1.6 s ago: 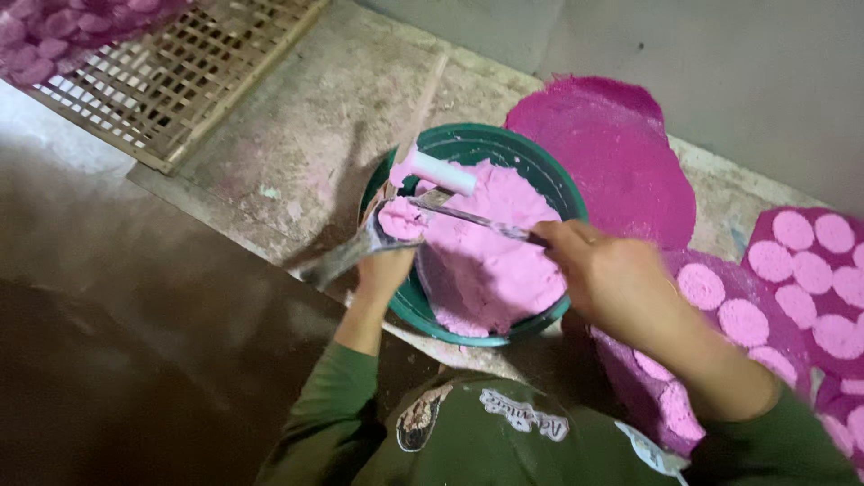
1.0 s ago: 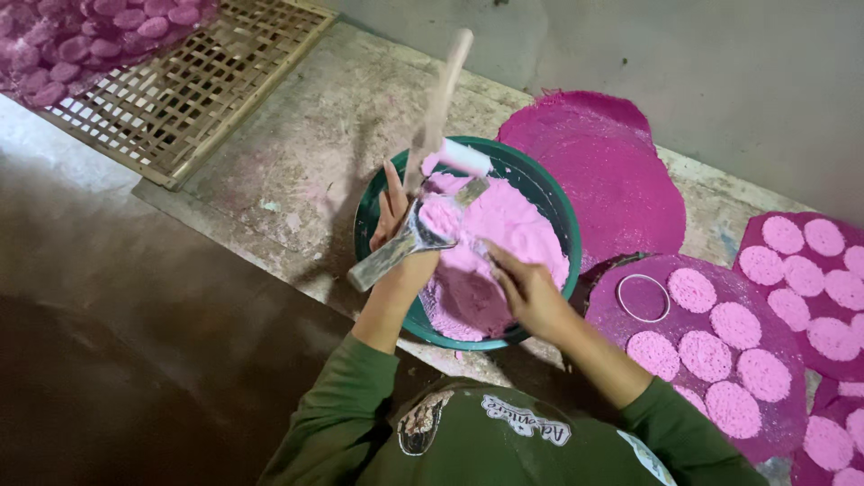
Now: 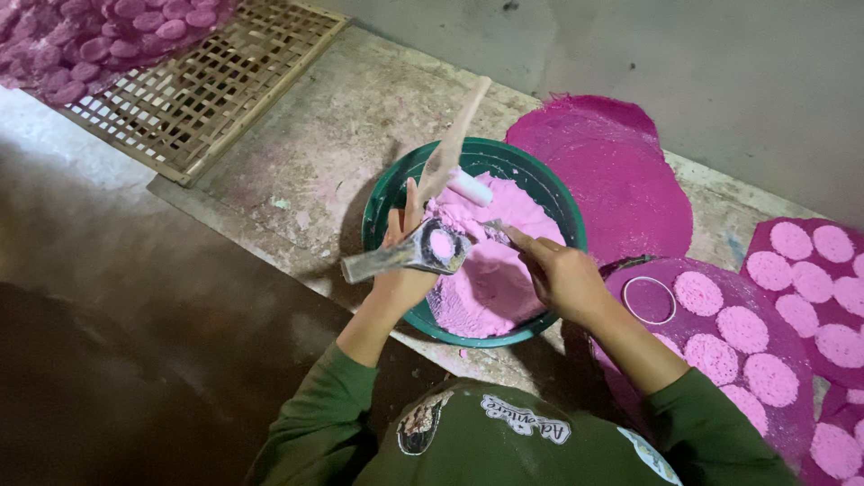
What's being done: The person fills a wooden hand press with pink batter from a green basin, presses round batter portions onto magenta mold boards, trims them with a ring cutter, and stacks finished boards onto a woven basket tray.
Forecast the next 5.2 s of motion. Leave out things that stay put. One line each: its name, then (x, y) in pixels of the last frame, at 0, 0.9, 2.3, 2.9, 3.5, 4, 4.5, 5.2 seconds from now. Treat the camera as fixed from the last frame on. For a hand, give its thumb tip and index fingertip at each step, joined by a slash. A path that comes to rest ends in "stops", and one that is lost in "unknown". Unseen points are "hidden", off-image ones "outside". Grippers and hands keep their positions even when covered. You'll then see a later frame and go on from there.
wooden hand press with brass nozzle: (435, 223) (552, 337) (807, 435) (799, 438) (698, 388) (655, 348) (664, 333) (662, 332)
thin wooden spatula: (489, 227) hidden (444, 313) stops
white ring cutter: (648, 300) (648, 300) (648, 300) (637, 357) (655, 358) stops
left hand: (456, 246)/(408, 179) (555, 365)/(547, 335) (587, 384)/(555, 327) (613, 386)/(612, 321) (636, 278)/(665, 277) (576, 260)/(591, 266) (602, 243)/(611, 253) (607, 247)/(614, 254)
right hand: (524, 260)/(508, 226) (647, 372)/(641, 337) outside/(744, 447) outside/(736, 453) (770, 420)/(712, 461) (700, 381)/(679, 426) (698, 369)/(692, 380) (700, 372)/(693, 397)

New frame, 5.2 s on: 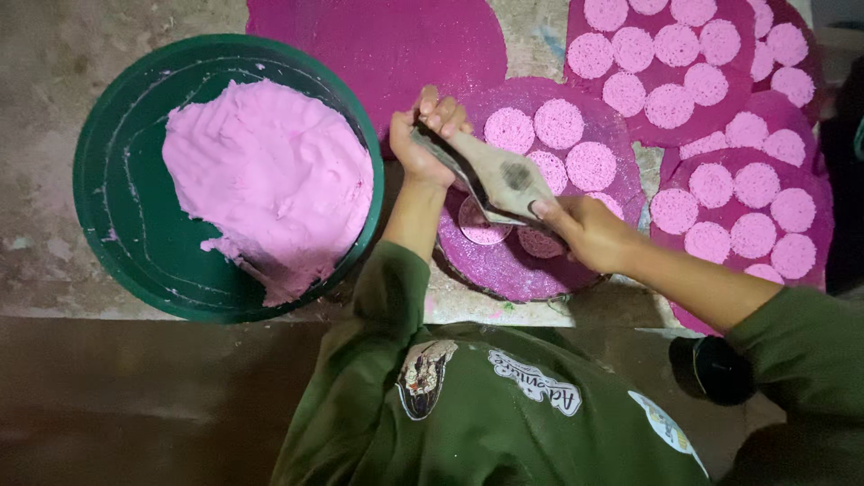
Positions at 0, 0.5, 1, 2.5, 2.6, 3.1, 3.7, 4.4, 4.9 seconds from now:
wooden hand press with brass nozzle: (499, 180) (506, 190) (637, 210) (667, 207) (662, 208) (644, 189) (612, 181) (688, 222) (675, 214)
white ring cutter: (485, 220) (485, 220) (487, 217) (462, 212) (461, 212) (430, 233) (403, 269) (395, 269) (486, 270)
left hand: (414, 112)/(424, 117) (416, 132)/(441, 128) (466, 248)/(474, 213) (480, 244)/(439, 183) (477, 238)/(440, 177) (451, 259)/(403, 207) (431, 282)/(405, 243) (378, 267)/(367, 268) (468, 262)/(455, 267)
right hand: (540, 205)/(551, 225) (546, 232)/(537, 224) (664, 281)/(605, 256) (691, 269)/(635, 236) (687, 271)/(630, 242) (666, 250)/(606, 228) (642, 245)/(593, 219) (705, 289)/(656, 254) (696, 279)/(646, 236)

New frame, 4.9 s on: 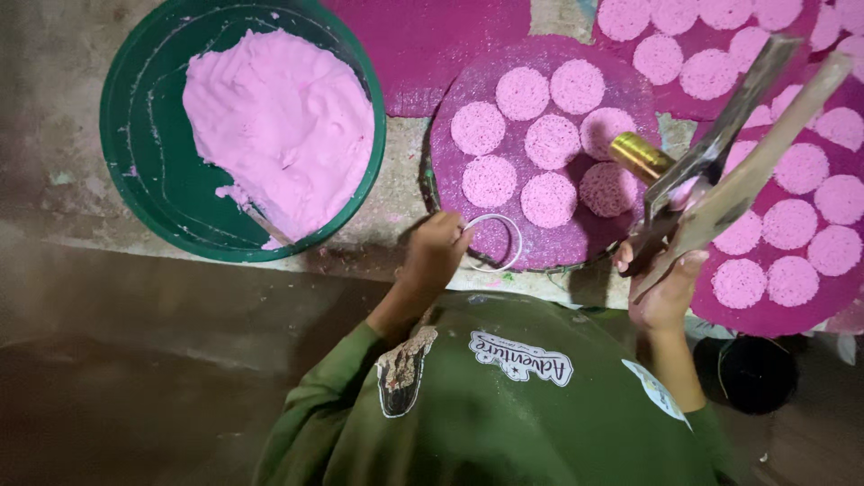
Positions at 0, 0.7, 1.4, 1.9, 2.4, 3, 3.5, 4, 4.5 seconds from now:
wooden hand press with brass nozzle: (695, 192) (700, 203) (649, 175) (488, 171) (459, 170) (447, 167) (487, 150) (470, 158) (449, 379)
white ring cutter: (493, 242) (483, 222) (459, 191) (455, 194) stops
left hand: (473, 231)/(460, 235) (435, 203)/(416, 168) (470, 221)/(435, 152) (353, 113)/(396, 125) (345, 135)/(376, 152) (333, 121)/(361, 140) (397, 120)/(433, 126) (452, 189)/(433, 141) (419, 390)/(430, 364)
right hand: (708, 262)/(663, 215) (710, 276)/(655, 236) (664, 249)/(618, 221) (538, 170)/(550, 217) (498, 178)/(534, 204) (483, 174)/(500, 186) (532, 162)/(558, 182) (518, 214)/(532, 177) (510, 405)/(525, 361)

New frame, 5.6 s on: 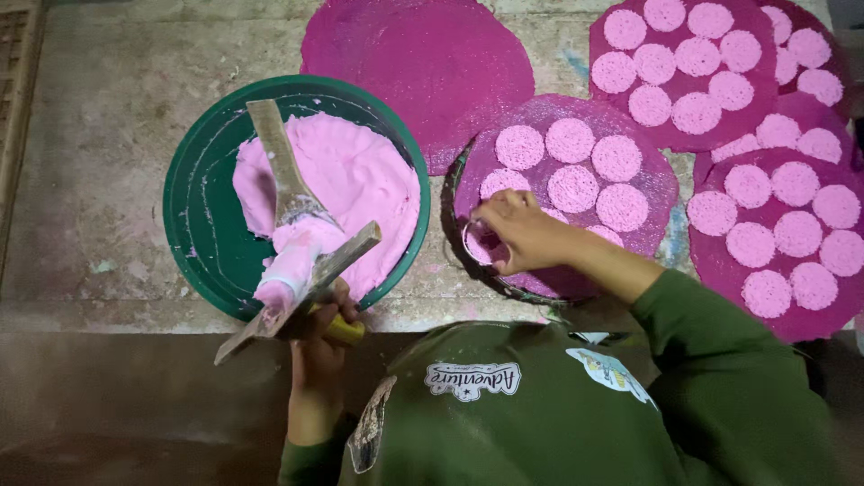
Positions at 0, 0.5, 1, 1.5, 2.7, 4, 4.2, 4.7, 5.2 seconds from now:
wooden hand press with brass nozzle: (297, 270) (251, 281) (272, 267) (334, 232) (285, 221) (160, 218) (292, 211) (413, 253) (494, 197)
thin wooden spatula: (330, 293) (330, 293) hidden hidden hidden (306, 252) (324, 271) stops
white ring cutter: (483, 242) (359, 217) stops
left hand: (332, 308)/(333, 295) (292, 323)/(294, 307) (315, 296)/(327, 284) (364, 227)/(314, 198) (317, 241)/(266, 192) (203, 220)/(180, 216) (315, 249)/(324, 236) (423, 257)/(416, 229) (455, 222)/(442, 194)
right hand: (500, 268)/(477, 215) (474, 242)/(466, 212) (509, 241)/(505, 231) (411, 222)/(372, 211) (318, 219)/(292, 221) (349, 258)/(323, 252) (324, 187)/(292, 126) (488, 279)/(474, 251) (553, 288)/(515, 234)

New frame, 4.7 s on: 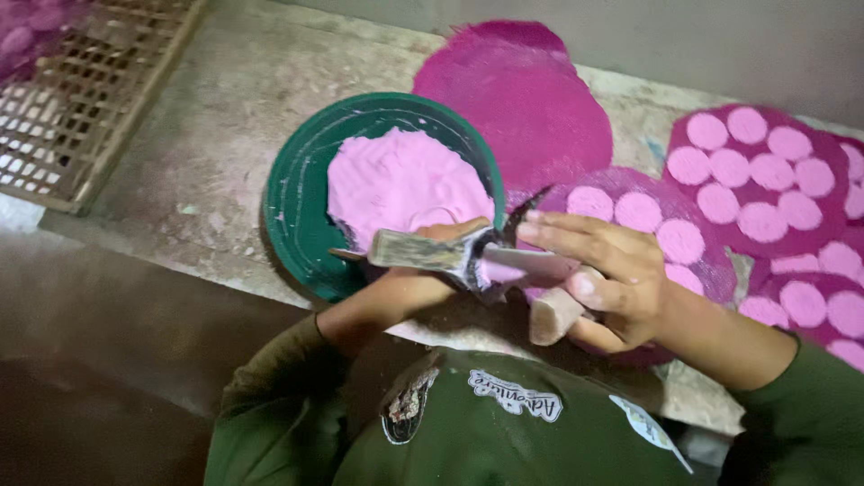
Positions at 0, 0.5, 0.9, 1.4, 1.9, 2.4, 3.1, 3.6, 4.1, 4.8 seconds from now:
wooden hand press with brass nozzle: (486, 267) (565, 243) (707, 266) (762, 296) (739, 302) (739, 306) (730, 301) (591, 318) (577, 279) (572, 272)
white ring cutter: (433, 220) (433, 220) (435, 227) (548, 284) (564, 279) (566, 278) (604, 297) stops
left hand: (483, 277)/(483, 251) (519, 255)/(514, 227) (423, 256)/(421, 252) (506, 306)/(513, 301) (509, 276)/(507, 265) (509, 274)/(502, 265) (502, 268)/(497, 253) (494, 229)/(556, 211) (473, 218)/(488, 226) (483, 204)/(492, 216)
right hand: (557, 306)/(571, 269) (599, 342)/(567, 284) (671, 351)/(674, 301) (717, 374)/(705, 322) (697, 384)/(682, 336) (696, 387)/(688, 338) (697, 379)/(705, 335) (664, 342)/(626, 385) (617, 304)/(627, 341) (601, 297)/(599, 296)

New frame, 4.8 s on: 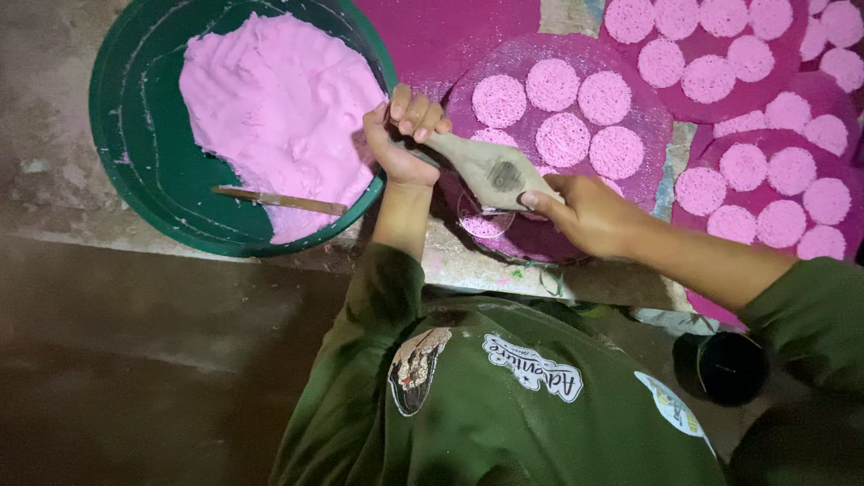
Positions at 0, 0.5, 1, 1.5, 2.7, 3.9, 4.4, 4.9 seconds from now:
wooden hand press with brass nozzle: (489, 173) (510, 172) (484, 169) (679, 148) (383, 23) stops
magenta mat with pink rounds: (559, 146) (559, 146) (559, 146) (559, 146) (559, 146) (610, 173) (598, 168) (740, 210)
left hand: (382, 105)/(396, 118) (405, 115)/(417, 121) (372, 104)/(398, 111) (502, 244)/(470, 178) (437, 190)/(430, 160) (452, 100)/(446, 97) (465, 133)/(453, 124) (622, 108)/(615, 102)
right hand: (523, 196)/(530, 193) (546, 188)/(556, 204) (527, 195)/(527, 189) (701, 245)/(641, 207) (655, 90)/(668, 79) (669, 138)/(675, 130) (671, 155)/(673, 156) (779, 229)/(778, 222)

